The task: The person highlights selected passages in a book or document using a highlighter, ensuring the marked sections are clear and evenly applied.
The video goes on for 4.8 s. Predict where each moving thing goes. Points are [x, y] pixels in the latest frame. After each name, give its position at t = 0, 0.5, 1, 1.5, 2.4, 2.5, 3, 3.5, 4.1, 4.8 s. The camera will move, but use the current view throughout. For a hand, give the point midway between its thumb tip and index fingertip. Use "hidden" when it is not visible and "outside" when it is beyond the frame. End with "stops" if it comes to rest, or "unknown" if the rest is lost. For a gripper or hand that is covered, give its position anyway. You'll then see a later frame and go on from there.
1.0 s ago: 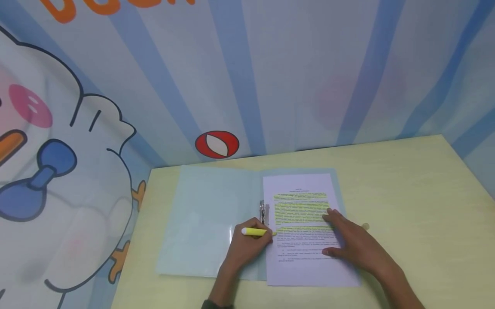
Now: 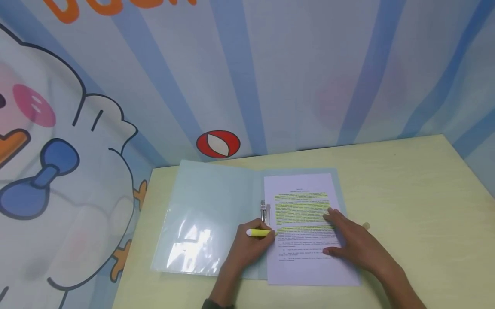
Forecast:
yellow highlighter: [261, 233] [263, 233] [266, 233] [269, 233] [272, 233] [273, 233] [275, 234] [278, 234] [281, 233] [285, 234]
left hand: [270, 228] [271, 228] [274, 228] [276, 229] [279, 230] [280, 230] [282, 230] [285, 229] [288, 229] [291, 229]

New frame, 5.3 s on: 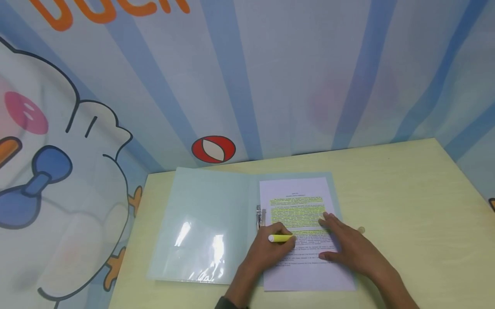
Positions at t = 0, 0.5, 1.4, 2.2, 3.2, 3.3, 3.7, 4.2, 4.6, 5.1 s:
yellow highlighter: [282, 238] [285, 238] [289, 238] [292, 237] [297, 237] [297, 237] [300, 237] [302, 237] [304, 237] [306, 236]
left hand: [289, 234] [291, 234] [295, 233] [298, 233] [303, 232] [303, 233] [305, 232] [307, 232] [309, 232] [311, 232]

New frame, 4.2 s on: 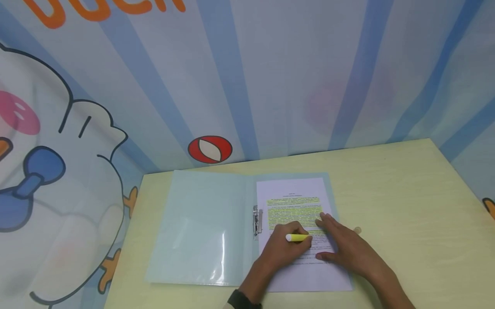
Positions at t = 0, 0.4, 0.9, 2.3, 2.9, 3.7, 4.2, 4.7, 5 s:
yellow highlighter: [299, 237] [301, 237] [303, 237] [310, 237] [313, 237] [317, 236] [293, 227] [277, 228] [264, 229]
left hand: [304, 233] [306, 233] [308, 232] [314, 232] [317, 232] [320, 232] [302, 221] [287, 221] [275, 222]

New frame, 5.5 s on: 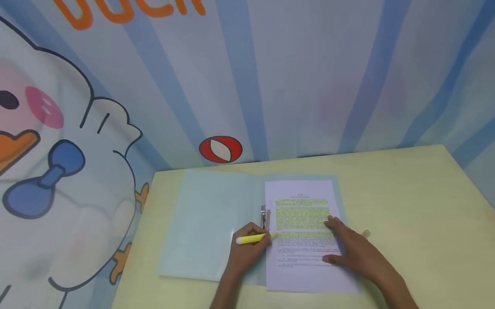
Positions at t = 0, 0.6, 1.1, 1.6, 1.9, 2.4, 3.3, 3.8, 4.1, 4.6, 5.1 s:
yellow highlighter: [254, 238] [253, 242] [255, 242] [256, 242] [257, 243] [260, 244] [262, 245] [264, 244] [266, 244] [269, 244] [272, 244]
left hand: [267, 229] [266, 233] [267, 233] [267, 233] [268, 235] [269, 236] [271, 237] [273, 236] [275, 236] [278, 236] [281, 237]

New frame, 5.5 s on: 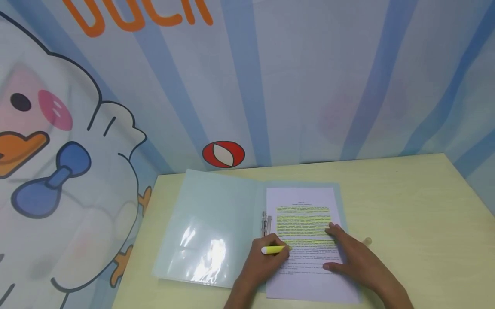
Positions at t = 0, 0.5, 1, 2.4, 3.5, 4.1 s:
yellow highlighter: [275, 249] [277, 249] [280, 249] [287, 249] [294, 249] [297, 248]
left hand: [284, 243] [286, 243] [288, 243] [295, 243] [302, 242] [305, 243]

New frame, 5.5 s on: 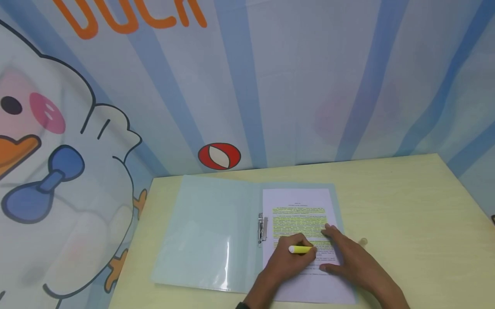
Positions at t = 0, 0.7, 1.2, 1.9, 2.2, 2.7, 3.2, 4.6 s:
yellow highlighter: [302, 249] [305, 249] [308, 249] [312, 249] [313, 249] [318, 248] [309, 243] [275, 235]
left hand: [309, 244] [312, 244] [315, 243] [318, 244] [320, 243] [323, 244] [318, 237] [285, 226]
right hand: [315, 241] [315, 241] [315, 241] [316, 241] [316, 241] [316, 239] [316, 240] [338, 229]

